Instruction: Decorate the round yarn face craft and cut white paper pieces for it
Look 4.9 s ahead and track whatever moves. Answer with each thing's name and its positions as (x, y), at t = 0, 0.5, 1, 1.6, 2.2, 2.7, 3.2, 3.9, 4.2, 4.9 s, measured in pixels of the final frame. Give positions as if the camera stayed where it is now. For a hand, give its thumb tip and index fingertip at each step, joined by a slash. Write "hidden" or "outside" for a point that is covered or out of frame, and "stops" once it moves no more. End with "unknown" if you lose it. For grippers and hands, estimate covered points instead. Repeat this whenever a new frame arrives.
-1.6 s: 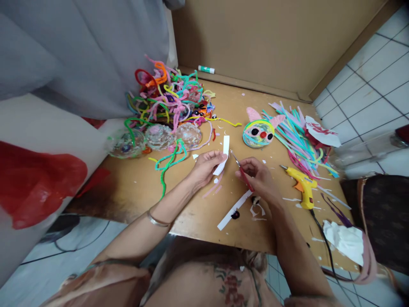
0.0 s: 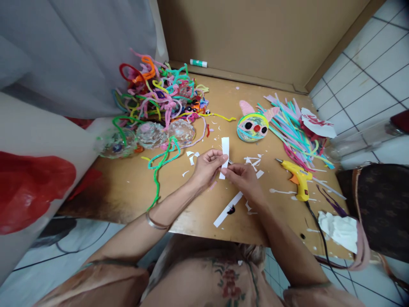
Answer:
short white paper strip: (225, 158) (225, 164) (227, 176) (245, 164) (230, 162) (226, 161) (231, 167) (233, 169) (231, 169) (227, 160)
left hand: (231, 156)/(221, 157) (227, 150)/(228, 155) (236, 162)/(234, 172) (242, 176)/(241, 176) (230, 158)/(229, 158) (231, 157)/(226, 145) (232, 160)/(233, 159) (236, 161)/(235, 159) (232, 160)/(233, 159) (229, 153)/(226, 155)
right hand: (220, 167)/(225, 177) (223, 176)/(231, 182) (232, 161)/(231, 161) (257, 152)/(255, 154) (241, 164)/(238, 167) (227, 167)/(224, 172) (231, 160)/(229, 164) (232, 159)/(231, 164) unknown

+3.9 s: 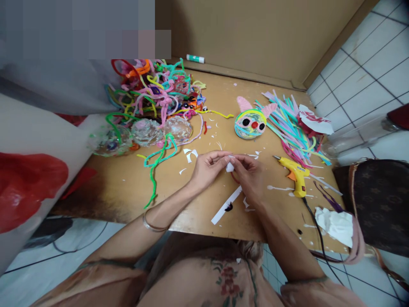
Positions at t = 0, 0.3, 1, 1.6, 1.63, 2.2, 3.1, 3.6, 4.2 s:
short white paper strip: (230, 166) (228, 166) (224, 157) (223, 161) (221, 162) (219, 155) (227, 154) stops
left hand: (233, 158)/(232, 156) (229, 157)/(230, 156) (226, 150)/(223, 152) (222, 147)/(221, 148) (221, 145)/(220, 147) (220, 146)/(217, 148) (226, 149)/(225, 149) (230, 154)/(226, 150) (229, 152)/(227, 152)

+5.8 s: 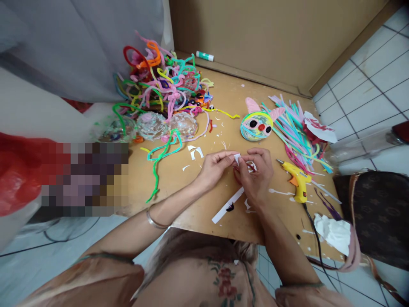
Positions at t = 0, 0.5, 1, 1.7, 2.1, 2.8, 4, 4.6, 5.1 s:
short white paper strip: (237, 159) (234, 155) (228, 152) (231, 154) (228, 154) (233, 151) (232, 140) (233, 152) (240, 162)
red-handled scissors: (240, 174) (240, 174) (240, 174) hidden hidden hidden (236, 167) (257, 155) (260, 154)
left hand: (239, 157)/(240, 156) (235, 150)/(232, 151) (230, 144)/(225, 147) (235, 148)/(230, 150) (232, 146)/(227, 146) (236, 155)/(235, 152) (235, 147)/(228, 140) (234, 159)/(229, 145) (242, 168)/(240, 155)
right hand: (242, 158)/(241, 161) (232, 161)/(232, 161) (234, 161)/(235, 150) (232, 160)/(232, 168) (230, 162)/(229, 169) (233, 159)/(234, 168) (244, 173)/(237, 169) (243, 155)/(254, 145) (245, 159)/(256, 149)

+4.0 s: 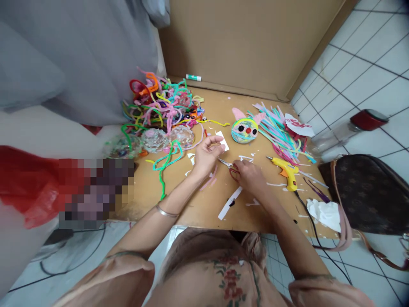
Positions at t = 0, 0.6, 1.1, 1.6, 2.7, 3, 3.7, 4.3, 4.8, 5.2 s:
short white paper strip: (222, 142) (226, 154) (231, 162) (231, 162) (233, 158) (234, 157) (234, 159) (230, 160) (229, 162) (225, 158)
red-handled scissors: (231, 166) (245, 152) (247, 151) (246, 151) (250, 151) (249, 151) (248, 152) (244, 155) (244, 154) (240, 157)
left hand: (226, 147)/(219, 142) (227, 158)/(221, 147) (234, 164)/(232, 154) (234, 164)/(233, 156) (237, 159)/(235, 163) (235, 159)/(230, 162) (235, 163)/(234, 163) (234, 158)/(228, 159) (235, 160)/(228, 160) (226, 159)/(225, 159)
right hand: (238, 171)/(231, 168) (233, 153)/(242, 144) (235, 155)/(244, 147) (233, 156)/(242, 148) (238, 153)/(247, 146) (236, 154)/(247, 147) (235, 156)/(245, 148) (231, 158)/(241, 150) (232, 157)/(242, 150) (235, 160)/(237, 151)

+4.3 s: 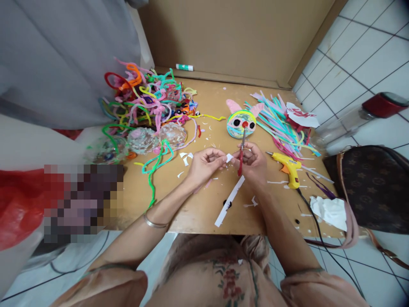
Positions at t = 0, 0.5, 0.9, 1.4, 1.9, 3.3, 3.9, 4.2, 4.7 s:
short white paper strip: (229, 158) (228, 160) (223, 156) (222, 178) stops
red-handled scissors: (242, 154) (242, 153) (239, 155) (238, 162) stops
long white paper strip: (230, 201) (230, 201) (230, 201) (230, 203) (229, 201) (232, 109) (231, 113) stops
left hand: (230, 158)/(225, 159) (232, 161)/(224, 160) (223, 159)/(222, 159) (215, 168)/(223, 170) unknown
right hand: (227, 159)/(239, 148) (228, 158)/(240, 148) (233, 159)/(236, 148) (244, 179)/(233, 174) (246, 185)/(241, 189) (243, 117)/(242, 115) (244, 116)/(241, 119) (244, 117)/(242, 118) (246, 120)/(243, 119)

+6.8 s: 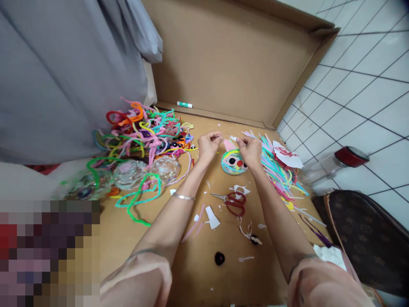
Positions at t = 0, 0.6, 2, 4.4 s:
left hand: (222, 138)/(223, 136) (220, 137)/(221, 141) (223, 149)/(222, 159) (214, 209)/(217, 208)

